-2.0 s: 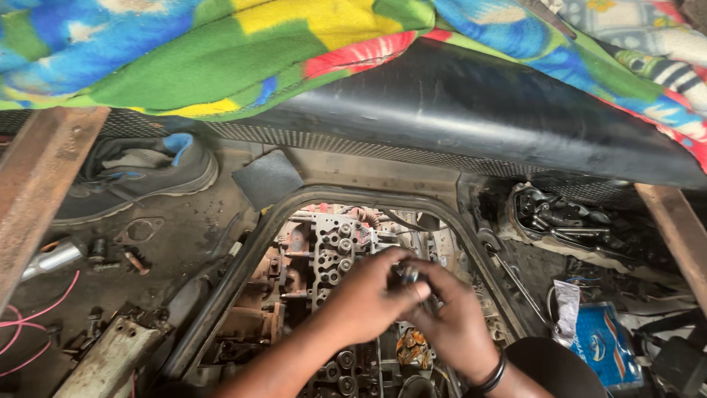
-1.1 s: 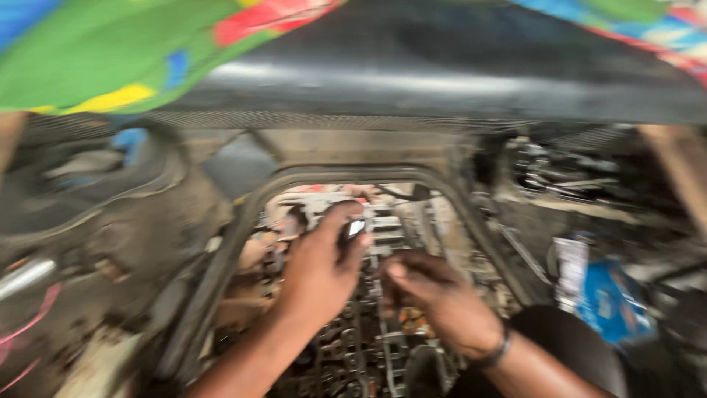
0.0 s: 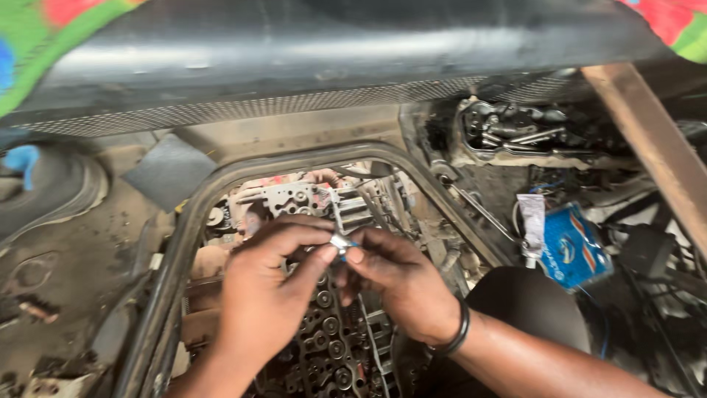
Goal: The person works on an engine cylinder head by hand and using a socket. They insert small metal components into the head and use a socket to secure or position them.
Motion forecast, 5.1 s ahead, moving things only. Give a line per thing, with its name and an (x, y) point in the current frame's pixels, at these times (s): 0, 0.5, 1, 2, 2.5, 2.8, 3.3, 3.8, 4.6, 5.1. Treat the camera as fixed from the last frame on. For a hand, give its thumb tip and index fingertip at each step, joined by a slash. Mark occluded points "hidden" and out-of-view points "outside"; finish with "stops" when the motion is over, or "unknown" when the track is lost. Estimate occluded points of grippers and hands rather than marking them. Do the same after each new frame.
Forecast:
chrome socket with blue band: (344, 243) (341, 254) (332, 250) (325, 261) (324, 264) (326, 264) (326, 267) (328, 266) (342, 258) (309, 365)
left hand: (331, 254)/(331, 242) (331, 259)/(336, 233) (325, 250)/(316, 253) (322, 250)/(305, 242) (321, 250)/(306, 247) (322, 250)/(308, 250) (324, 251)/(308, 249) (331, 235)/(313, 223) (341, 281)/(322, 257) (296, 350)/(280, 330)
right hand: (355, 249)/(341, 255) (355, 242)/(335, 263) (337, 255)/(326, 273) (329, 274)/(321, 257) (330, 271)/(322, 262) (330, 272)/(322, 262) (331, 272)/(323, 264) (334, 270)/(324, 261) (348, 264)/(340, 257) (326, 361)/(309, 349)

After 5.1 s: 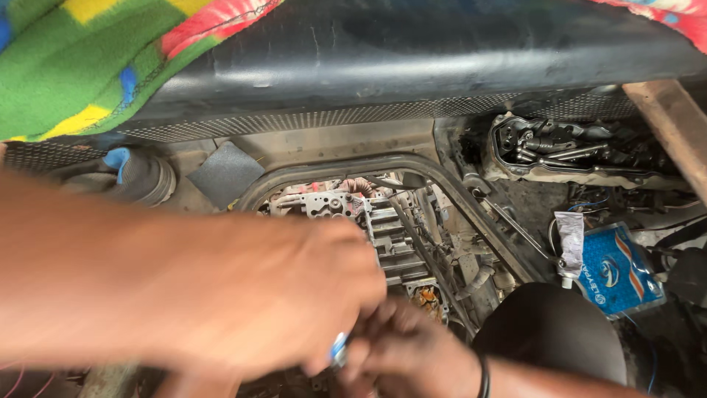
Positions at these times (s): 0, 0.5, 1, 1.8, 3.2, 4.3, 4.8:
left hand: (328, 334)/(316, 315) (300, 222)/(313, 220) (309, 230)/(312, 229) (320, 233)/(319, 231) (337, 293)/(327, 259) (334, 294)/(322, 268) (330, 295)/(318, 275)
right hand: (355, 347)/(340, 336) (355, 350)/(347, 327) (417, 269)/(411, 254) (407, 234)/(395, 217) (394, 219)/(392, 207) (389, 223)/(389, 213) (389, 224)/(387, 211)

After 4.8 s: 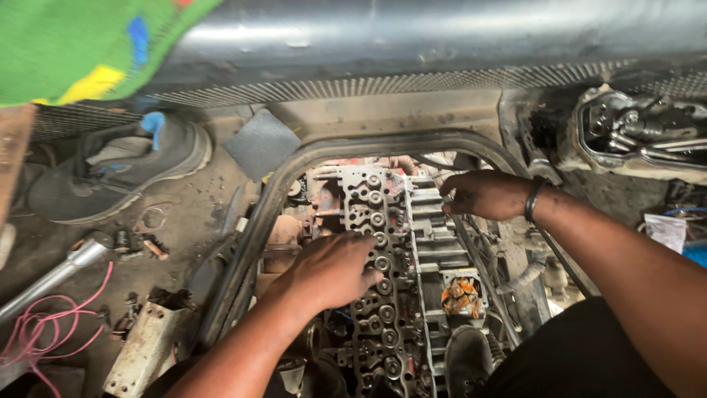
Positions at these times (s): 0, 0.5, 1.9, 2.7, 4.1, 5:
chrome socket with blue band: hidden hidden hidden (337, 282) (397, 227) (358, 203)
left hand: (374, 279)/(363, 255) (377, 276)/(370, 241) (378, 274)/(368, 242) (329, 308)/(335, 282) (392, 241)/(392, 207) (354, 214)/(349, 189)
right hand: (444, 210)/(442, 195) (443, 211)/(444, 198) (440, 212)/(442, 198) (358, 298)/(326, 293) (412, 215)/(383, 221) (378, 245)/(359, 196)

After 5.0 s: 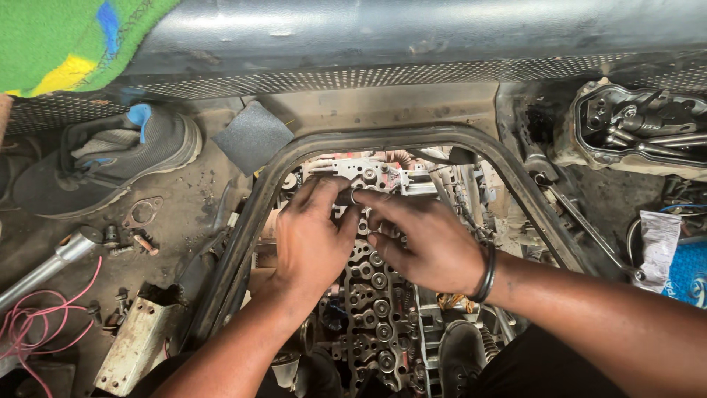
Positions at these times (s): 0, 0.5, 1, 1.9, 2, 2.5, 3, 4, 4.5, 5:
chrome socket with blue band: (353, 196) (353, 188) (340, 186) (296, 161) (297, 161) (318, 160) (330, 164) (341, 185) (337, 192) (316, 176)
left hand: (350, 207)/(345, 182) (343, 200)/(347, 183) (320, 203)/(330, 181) (306, 173)/(288, 146) (308, 172)/(288, 145) (326, 173)/(306, 150) (330, 178)/(322, 153) (338, 198)/(351, 168) (318, 205)/(348, 176) (297, 175)/(319, 151)
right hand: (374, 239)/(355, 189) (382, 251)/(355, 185) (378, 234)/(341, 189) (362, 294)/(342, 257) (353, 316)/(330, 280) (343, 344)/(305, 317) (338, 337)/(312, 317) (370, 223)/(344, 185) (364, 232)/(340, 188) (371, 204)/(351, 180)

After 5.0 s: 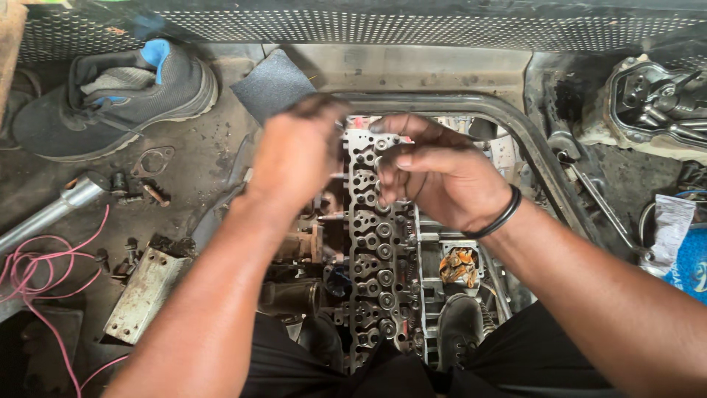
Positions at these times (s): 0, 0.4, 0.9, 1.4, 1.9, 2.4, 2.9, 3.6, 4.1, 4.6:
chrome socket with blue band: (341, 132) (325, 115) (327, 124) (341, 154) (343, 145) (334, 125) (343, 135) (359, 136) (318, 116) (312, 108)
left hand: (321, 131)/(346, 107) (328, 130)/(331, 97) (327, 138)/(333, 104) (322, 166)/(346, 154) (323, 159)/(347, 133) (335, 144)/(341, 110) (337, 152)/(344, 119) (336, 149)/(356, 114) (303, 128)/(318, 101) (319, 116)/(315, 95)
right hand: (400, 161)/(380, 136) (357, 180)/(370, 197) (367, 169)/(351, 131) (377, 182)/(343, 153) (361, 199)/(342, 147) (374, 148)/(384, 166) (364, 179)/(351, 131) (389, 168)/(360, 136) (394, 168)/(369, 137) (348, 208)/(359, 215)

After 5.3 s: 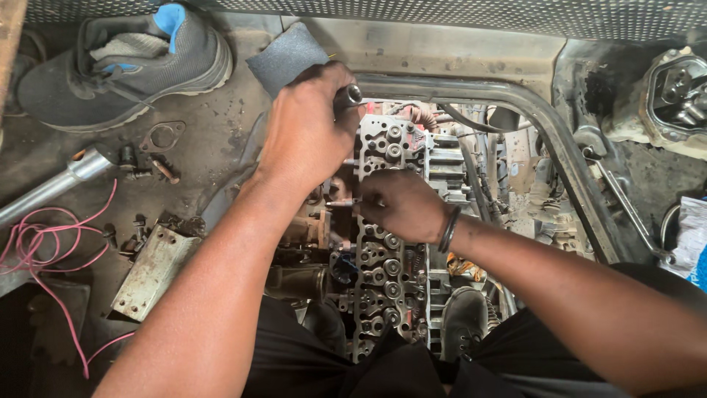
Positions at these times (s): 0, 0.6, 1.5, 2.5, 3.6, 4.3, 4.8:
chrome socket with blue band: (348, 96) (357, 95) (336, 128) (337, 110) (405, 126) (389, 126) (392, 132)
left hand: (350, 107)/(353, 77) (367, 105)/(358, 84) (323, 100)/(342, 116) (324, 81)/(351, 95) (409, 143)/(409, 106) (395, 140)/(386, 111) (390, 144)/(393, 110)
right hand: (354, 207)/(358, 191) (375, 168)/(375, 140) (354, 172)/(347, 167) (380, 161)/(387, 154) (430, 125)/(414, 117) (430, 127)/(422, 110) (417, 165)/(401, 129)

